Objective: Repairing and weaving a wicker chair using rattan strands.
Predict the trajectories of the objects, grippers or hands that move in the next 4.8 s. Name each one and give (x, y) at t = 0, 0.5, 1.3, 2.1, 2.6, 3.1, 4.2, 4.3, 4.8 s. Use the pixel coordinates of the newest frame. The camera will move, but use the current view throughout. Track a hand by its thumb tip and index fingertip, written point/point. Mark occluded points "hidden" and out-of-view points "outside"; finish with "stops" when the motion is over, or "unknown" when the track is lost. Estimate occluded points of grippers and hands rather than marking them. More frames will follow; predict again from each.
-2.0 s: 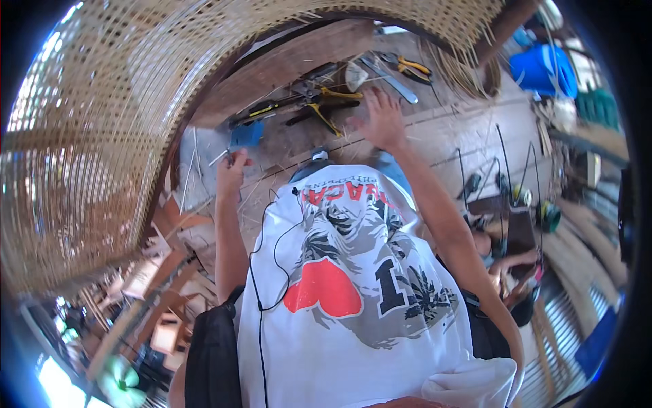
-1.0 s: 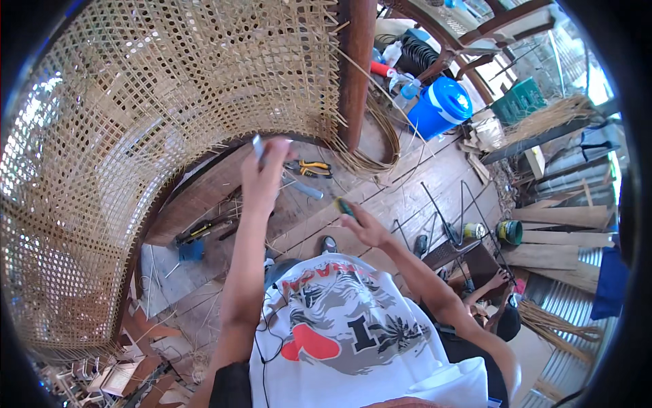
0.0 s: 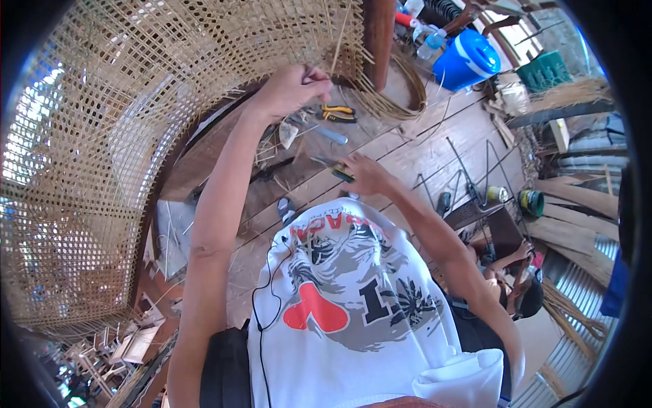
yellow and green tin snips: (335, 168) (256, 166) stops
small steel knife: (320, 44) (288, 80) hidden (364, 189) (410, 63) (393, 21) outside outside outside
thin rattan strand: (332, 69) (306, 112) (396, 153) (458, 131) hidden hidden hidden hidden hidden
thin rattan strand: hidden hidden hidden hidden hidden (332, 10) outside outside outside
left hand: (311, 87)/(307, 93) (286, 82)/(285, 86) (339, 209)/(382, 177) (389, 88)/(392, 84) (238, 5)/(245, 5) (264, 11)/(258, 22) outside outside outside
right hand: (326, 189)/(322, 160) (306, 129)/(281, 134) (348, 192)/(333, 167) (340, 192)/(324, 182) (381, 71)/(381, 74) (327, 14)/(329, 13) outside outside (345, 1)/outside

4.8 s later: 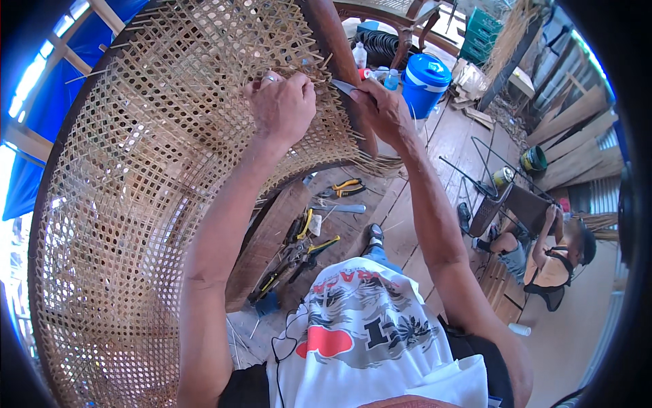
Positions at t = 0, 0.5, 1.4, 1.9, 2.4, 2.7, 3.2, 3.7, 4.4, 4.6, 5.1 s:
yellow and green tin snips: (312, 251) (312, 251) (312, 251) (312, 251) (312, 251) (312, 251) (312, 251) (312, 251) (303, 249) (310, 254) (428, 176)
small steel knife: (344, 88) (329, 95) (301, 108) (371, 103) (389, 121) (406, 141) (442, 204) (254, 281) hidden hidden hidden
thin rattan strand: (320, 81) hidden hidden (331, 99) (351, 109) (353, 112) (431, 152) (403, 144) (341, 131) (316, 127) (239, 159)
left hand: (294, 88)/(287, 90) (307, 83)/(302, 85) (264, 119)/(261, 118) (288, 87)/(290, 81) (293, 82)/(300, 80) (290, 80)/(317, 67) (268, 187)/(264, 180) (233, 289)/(246, 285) (248, 286)/(256, 289) (260, 260)/(269, 252) (225, 233)/(235, 219)
right hand: (338, 101)/(341, 96) (334, 109)/(338, 97) (301, 102)/(307, 87) (350, 112)/(355, 110) (368, 130)/(371, 132) (387, 149)/(389, 150) (415, 216)/(423, 213) (255, 292)/(250, 280) (303, 254)/(277, 248) (313, 265)/(291, 247) (417, 208)/(414, 196)

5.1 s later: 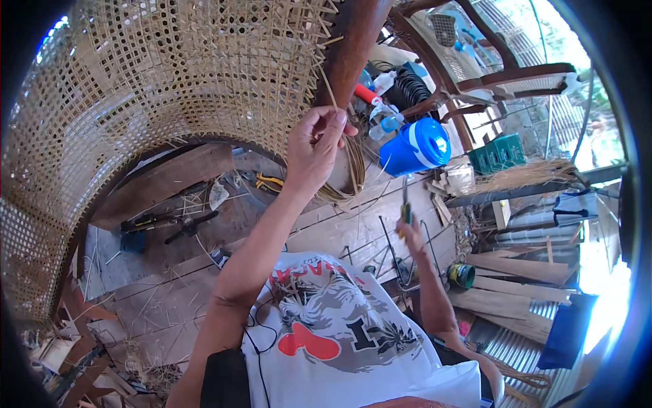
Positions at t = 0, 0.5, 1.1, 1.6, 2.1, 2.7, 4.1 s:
yellow and green tin snips: (405, 209) (402, 144) (405, 140) (410, 143) (298, 223) (255, 212) (255, 212)
thin rattan strand: (330, 92) (363, 109) (370, 109) (376, 104) hidden hidden hidden
left hand: (326, 115)/(329, 116) (350, 134)/(350, 137) (361, 140)/(358, 146) (367, 145)/(363, 148) (185, 263)/(185, 262) (293, 114)/(288, 110) (365, 95)/(382, 99)
right hand: (380, 226)/(381, 218) (393, 180)/(379, 148) (398, 178)/(385, 143) (403, 180)/(392, 156) (308, 242)/(297, 213) (326, 158)/(347, 141) (374, 106)/(378, 108)

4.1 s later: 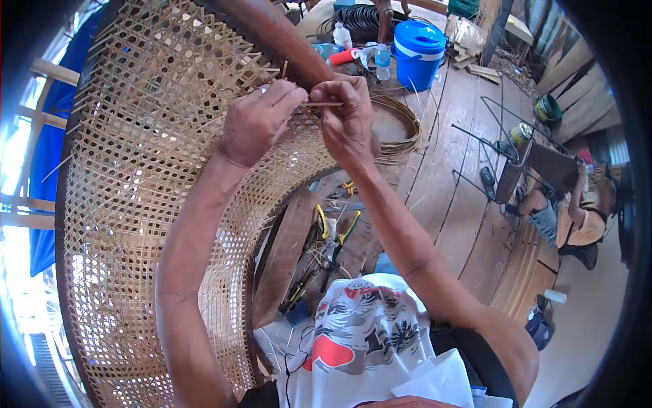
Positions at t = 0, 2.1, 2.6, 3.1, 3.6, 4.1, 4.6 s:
long rattan strand: (321, 104) (324, 71) (303, 179) (292, 244) (312, 288) (396, 234) (392, 228)
left hand: (272, 107)/(285, 92) (288, 88)/(285, 84) (246, 144)/(239, 147) (244, 249)/(249, 246) (280, 298)/(282, 299) (265, 310)/(264, 310) (276, 268)/(275, 267)
right hand: (296, 97)/(299, 94) (307, 84)/(316, 82) (316, 108)/(335, 89) (308, 257)/(309, 259) (324, 271)/(325, 258) (396, 233)/(396, 230) (419, 214)/(419, 212)

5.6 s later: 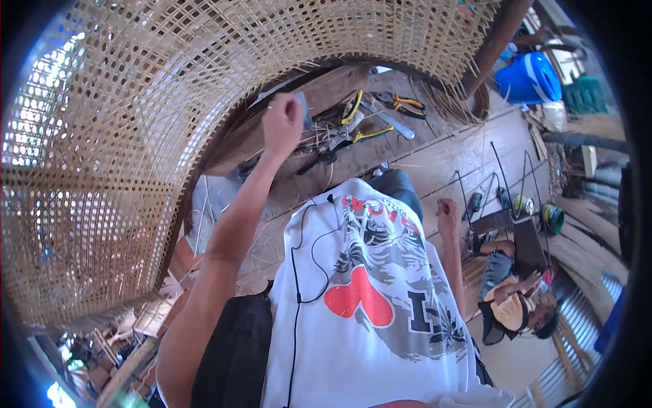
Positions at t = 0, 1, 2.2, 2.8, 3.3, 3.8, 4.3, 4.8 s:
small steel knife: (304, 110) (362, 56) hidden hidden (313, 73) (343, 142) (365, 142) (418, 94)
long rattan strand: (420, 167) (587, 141) hidden hidden (373, 110) (371, 150) (409, 158) (470, 64)
left hand: (279, 104)/(276, 105) (337, 79)/outside unknown
right hand: (422, 202)/(422, 199) (558, 135)/(556, 132) outside unknown

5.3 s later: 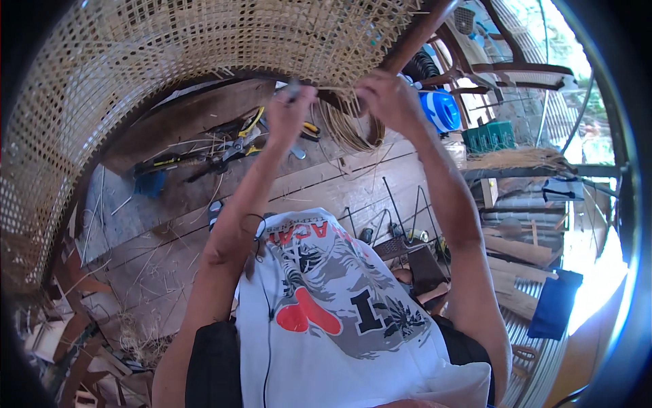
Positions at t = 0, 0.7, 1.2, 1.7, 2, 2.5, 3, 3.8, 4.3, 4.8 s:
small steel knife: (293, 91) (264, 76) (261, 76) (263, 70) (260, 76) (320, 117) (335, 84) (341, 78) (335, 78) (340, 82)
long rattan strand: (336, 89) (361, 58) (359, 57) (351, 54) (363, 54) (363, 67) (363, 82) (355, 73) (350, 64) (351, 62)
left hand: (295, 94)/(295, 96) (259, 77)/(253, 80) (256, 76)/(252, 79) (255, 75)/(249, 80) (256, 76)/(251, 81) (317, 127)/(309, 130) (318, 87)/(313, 92) (322, 80)/(320, 80) (317, 81)/(314, 83) (321, 86)/(313, 87)
right hand: (342, 91)/(344, 88) (381, 52)/(388, 52) (378, 45)/(386, 49) (375, 44)/(383, 47) (379, 50)/(387, 52) (319, 138)/(337, 110) (361, 87)/(364, 85) (353, 76)/(353, 73) (348, 70)/(347, 68) (347, 56)/(344, 53)

